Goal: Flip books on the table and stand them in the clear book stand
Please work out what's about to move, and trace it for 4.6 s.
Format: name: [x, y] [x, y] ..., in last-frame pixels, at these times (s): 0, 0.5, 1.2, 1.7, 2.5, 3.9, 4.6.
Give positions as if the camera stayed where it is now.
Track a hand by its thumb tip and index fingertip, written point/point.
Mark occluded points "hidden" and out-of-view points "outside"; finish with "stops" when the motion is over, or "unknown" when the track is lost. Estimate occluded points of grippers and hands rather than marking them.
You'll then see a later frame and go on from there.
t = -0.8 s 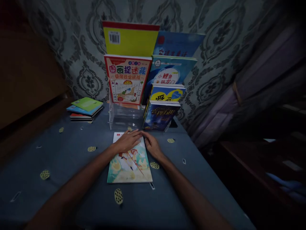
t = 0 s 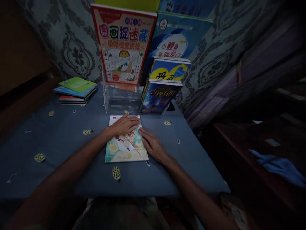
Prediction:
left hand: [138, 126]/[141, 123] [139, 134]/[144, 131] [140, 142]/[146, 140] [140, 149]/[147, 147] [137, 166]/[149, 160] [112, 155]/[116, 151] [117, 128]/[118, 119]
right hand: [142, 139]/[136, 130] [143, 157]/[139, 143] [144, 160]/[140, 151] [144, 161]/[141, 155] [149, 155]/[143, 153] [111, 127]/[105, 122] [132, 122]/[130, 116]

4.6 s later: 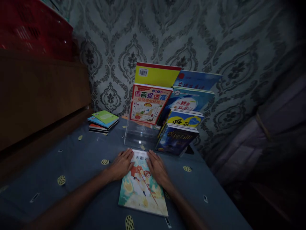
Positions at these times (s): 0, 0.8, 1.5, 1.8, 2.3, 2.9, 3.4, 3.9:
left hand: [133, 163]/[134, 154] [132, 162]/[133, 153] [136, 197]/[139, 174] outside/[151, 205] outside/[146, 208] [143, 175]/[145, 162] [132, 159]/[131, 149] [132, 151]/[133, 151]
right hand: [147, 160]/[145, 152] [150, 180]/[148, 165] [153, 205]/[149, 184] [154, 211]/[146, 190] [161, 220]/[150, 200] [145, 167]/[142, 158] [153, 162]/[151, 156] [153, 162]/[151, 155]

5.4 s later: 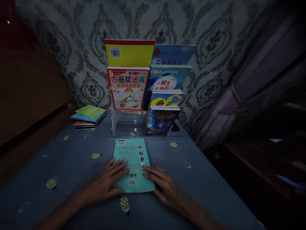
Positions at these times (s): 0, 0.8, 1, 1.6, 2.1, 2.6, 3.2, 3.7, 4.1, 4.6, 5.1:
teal illustrated Journey to the West paperback: [132, 164] [132, 156] stops
left hand: [122, 191]/[130, 170] [126, 159]/[129, 148] [123, 145]/[123, 138] [122, 143]/[123, 137] [123, 143]/[124, 137] [127, 145]/[133, 138] [142, 151]/[149, 147] [145, 164]/[153, 161] [147, 183]/[161, 180] [122, 141]/[127, 137] [121, 141]/[126, 137]
right hand: [154, 184]/[141, 175] [149, 165]/[140, 160] [135, 156]/[127, 148] [128, 143]/[126, 137] [142, 141]/[138, 136] [146, 139]/[139, 135] [145, 140]/[139, 135] [143, 142]/[138, 136] [142, 142]/[138, 136] [141, 142]/[138, 138] [117, 155]/[114, 152]

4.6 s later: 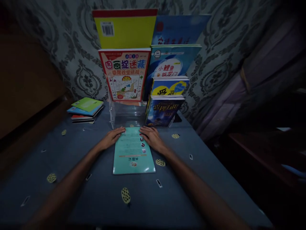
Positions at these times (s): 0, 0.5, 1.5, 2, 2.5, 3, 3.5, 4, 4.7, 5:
teal illustrated Journey to the West paperback: [132, 149] [132, 149] [132, 149] [132, 149] [132, 149] [132, 149] [132, 149] [132, 151] [124, 154] [123, 151]
left hand: [122, 134]/[126, 130] [120, 134]/[126, 130] [122, 136]/[126, 132] [146, 176]/[145, 157] [144, 170]/[146, 162] [144, 169]/[146, 162] [144, 171]/[146, 164] [143, 177]/[144, 169] [143, 161]/[142, 154] [144, 158]/[143, 152]
right hand: [142, 135]/[138, 131] [116, 150]/[113, 146] [142, 178]/[134, 164] [152, 171]/[146, 156] [159, 156]/[151, 149] [158, 157]/[149, 151] [159, 158]/[151, 152] [153, 172]/[145, 165] [146, 167]/[142, 172] [158, 141]/[151, 139]

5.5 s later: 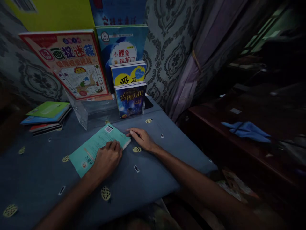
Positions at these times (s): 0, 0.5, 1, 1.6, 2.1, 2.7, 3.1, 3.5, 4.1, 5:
teal illustrated Journey to the West paperback: [99, 150] [99, 150] [98, 152] [94, 155] [95, 158] [99, 149] [97, 152] stops
left hand: [119, 148]/[119, 146] [119, 147]/[118, 148] [121, 150]/[120, 147] [121, 151]/[120, 145] [93, 147]/[93, 141] [93, 149]/[91, 148] [117, 166]/[117, 156] [116, 164]/[116, 155] [115, 161]/[117, 148] [100, 134]/[101, 127]
right hand: [130, 131]/[124, 131] [129, 131]/[124, 131] [127, 141]/[123, 142] [125, 141]/[120, 142] [125, 147]/[119, 144] [114, 132]/[111, 126] [114, 133]/[111, 128] [117, 145]/[113, 137] [120, 156]/[115, 143] [108, 135]/[106, 125]

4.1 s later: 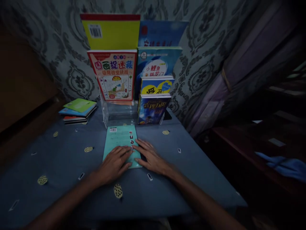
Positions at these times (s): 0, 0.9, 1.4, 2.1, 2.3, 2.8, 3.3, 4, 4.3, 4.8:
teal illustrated Journey to the West paperback: [122, 146] [122, 146] [122, 146] [122, 146] [122, 146] [122, 146] [122, 146] [118, 153] [114, 161] [113, 161]
left hand: [130, 163]/[134, 151] [119, 134]/[120, 128] [118, 138]/[117, 129] [121, 144]/[123, 134] [121, 145]/[123, 134] [118, 142]/[121, 133] [111, 139]/[114, 129] [111, 139]/[116, 132] [116, 139]/[123, 133] [125, 140]/[132, 133]
right hand: [135, 160]/[131, 146] [125, 137]/[125, 127] [127, 140]/[127, 129] [127, 140]/[123, 134] [128, 141]/[123, 135] [125, 143]/[120, 139] [115, 140]/[111, 132] [133, 137]/[131, 131] [135, 149]/[135, 141] [140, 158]/[136, 155]

